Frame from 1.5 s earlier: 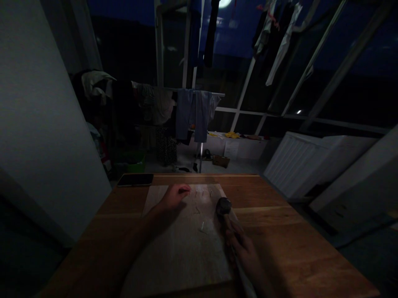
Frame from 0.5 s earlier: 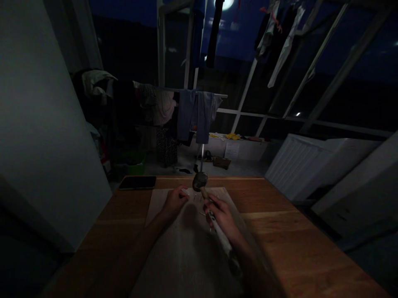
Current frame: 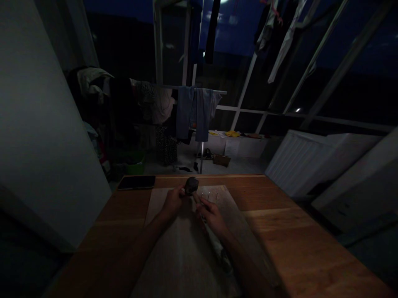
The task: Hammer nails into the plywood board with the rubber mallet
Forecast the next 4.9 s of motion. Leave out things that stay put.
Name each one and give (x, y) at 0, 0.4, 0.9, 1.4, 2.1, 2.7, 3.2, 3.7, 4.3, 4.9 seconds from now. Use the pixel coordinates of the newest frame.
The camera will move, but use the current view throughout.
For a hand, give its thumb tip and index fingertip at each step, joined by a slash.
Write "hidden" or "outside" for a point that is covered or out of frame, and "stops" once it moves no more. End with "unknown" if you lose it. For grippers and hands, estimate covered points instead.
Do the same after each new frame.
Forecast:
rubber mallet with white handle: (207, 222) (219, 212) (219, 214) (217, 213) (206, 220) (201, 225) (224, 211) stops
small metal nail: (211, 235) (211, 235) (211, 235) (211, 235) (211, 235) (211, 235) (211, 235) hidden hidden (177, 192)
left hand: (188, 198)/(190, 189) (199, 203)/(204, 199) (198, 211)/(207, 207) (181, 192)/(183, 193) (183, 196)/(185, 189) (183, 197)/(185, 194) (198, 210)/(204, 205) (212, 233)/(212, 237) (210, 234)/(213, 237) (179, 196)/(182, 195)
right hand: (195, 203)/(191, 201) (213, 194)/(212, 198) (212, 195)/(212, 201) (211, 196)/(210, 198) (197, 203)/(193, 200) (191, 207)/(186, 201) (220, 192)/(219, 200) stops

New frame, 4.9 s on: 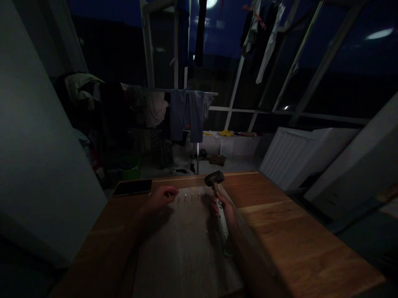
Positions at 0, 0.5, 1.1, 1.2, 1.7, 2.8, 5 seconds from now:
rubber mallet with white handle: (221, 211) (220, 212) (195, 217) (191, 221) (197, 217) (216, 209) (222, 243)
left hand: (176, 198)/(179, 197) (173, 199)/(174, 198) (175, 199)/(175, 193) (175, 200)/(175, 193) (174, 199)/(175, 190) (171, 199)/(173, 197) (170, 198)/(168, 193)

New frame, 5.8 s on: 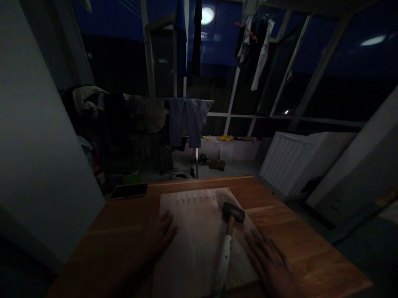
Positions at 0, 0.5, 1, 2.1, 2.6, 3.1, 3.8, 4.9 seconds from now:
plywood board: (202, 238) (254, 230) (218, 240) (197, 242) (197, 242) (197, 242) (197, 242) (201, 240)
small metal nail: (213, 198) (213, 198) (213, 198) hidden (217, 189) hidden hidden hidden
left hand: (174, 226)/(174, 219) (234, 220)/(227, 212) (188, 222)/(186, 224) (174, 192)/(173, 193) (181, 194)/(179, 196) (184, 202)/(187, 201) (189, 200)/(193, 202) (177, 257)/(180, 239)
right hand: (252, 257)/(243, 241) (313, 246)/(308, 237) (278, 262)/(271, 252) (222, 203)/(218, 203) (213, 179)/(212, 185) (204, 191)/(203, 191) (201, 200)/(196, 202) (250, 247)/(245, 235)

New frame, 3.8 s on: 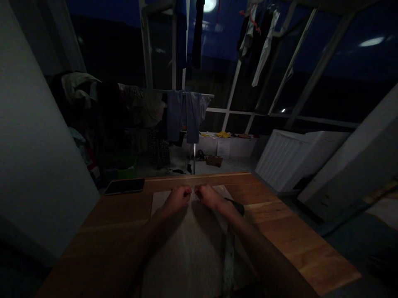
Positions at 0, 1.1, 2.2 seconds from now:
plywood board: (195, 237) (199, 235) (134, 246)
left hand: (188, 195)/(192, 197) (175, 252)/(178, 234) (92, 245)/(90, 242)
right hand: (200, 195)/(194, 197) (248, 241)/(242, 229) (185, 272)/(177, 254)

